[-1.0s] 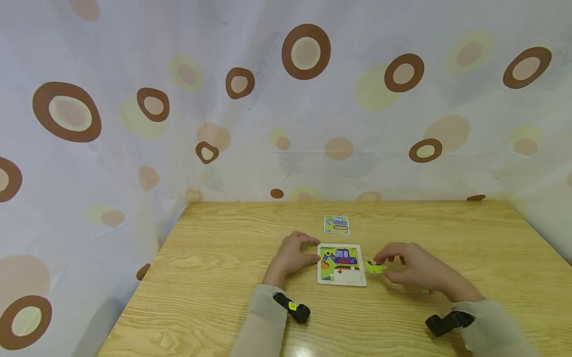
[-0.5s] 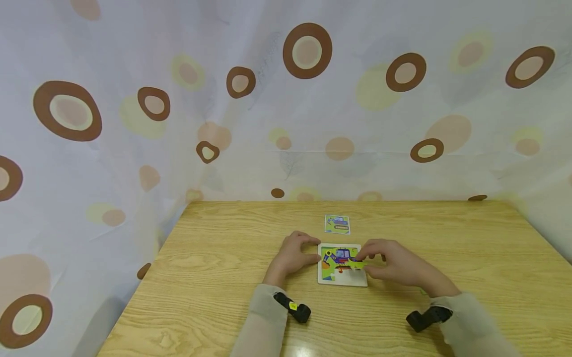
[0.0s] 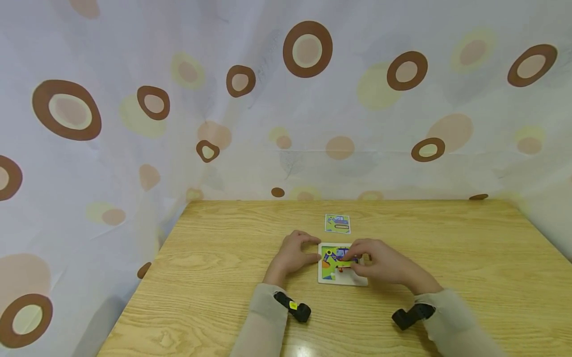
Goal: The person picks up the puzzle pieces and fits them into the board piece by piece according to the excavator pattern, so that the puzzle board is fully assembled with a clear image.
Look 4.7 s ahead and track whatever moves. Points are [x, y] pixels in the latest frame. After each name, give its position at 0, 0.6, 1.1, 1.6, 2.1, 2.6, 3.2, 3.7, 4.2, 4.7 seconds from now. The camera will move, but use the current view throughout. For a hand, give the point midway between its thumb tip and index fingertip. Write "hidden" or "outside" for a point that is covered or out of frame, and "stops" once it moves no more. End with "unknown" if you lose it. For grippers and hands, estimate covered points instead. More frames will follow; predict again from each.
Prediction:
lime green puzzle piece: [345, 264] [338, 270] [338, 273] stops
green puzzle piece with red and black track pattern: hidden hidden [429, 285] [429, 285] [429, 285] [429, 285] [429, 285] [426, 285] [420, 281] [404, 265]
right hand: [350, 260] [347, 267] [347, 271] [347, 272] [347, 271] [363, 261] [403, 265] [421, 278] [415, 277] [401, 263]

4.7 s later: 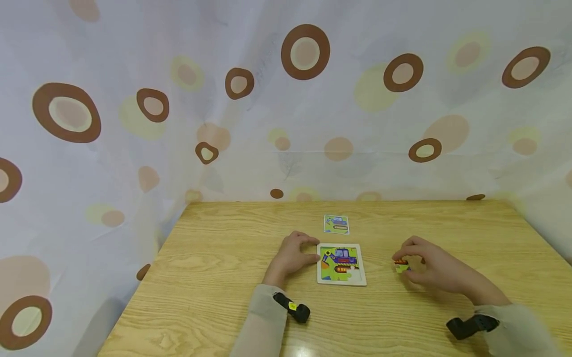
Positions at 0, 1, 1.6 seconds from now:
green puzzle piece with red and black track pattern: [401, 265] [358, 258] hidden
right hand: [399, 262] [359, 257] unknown

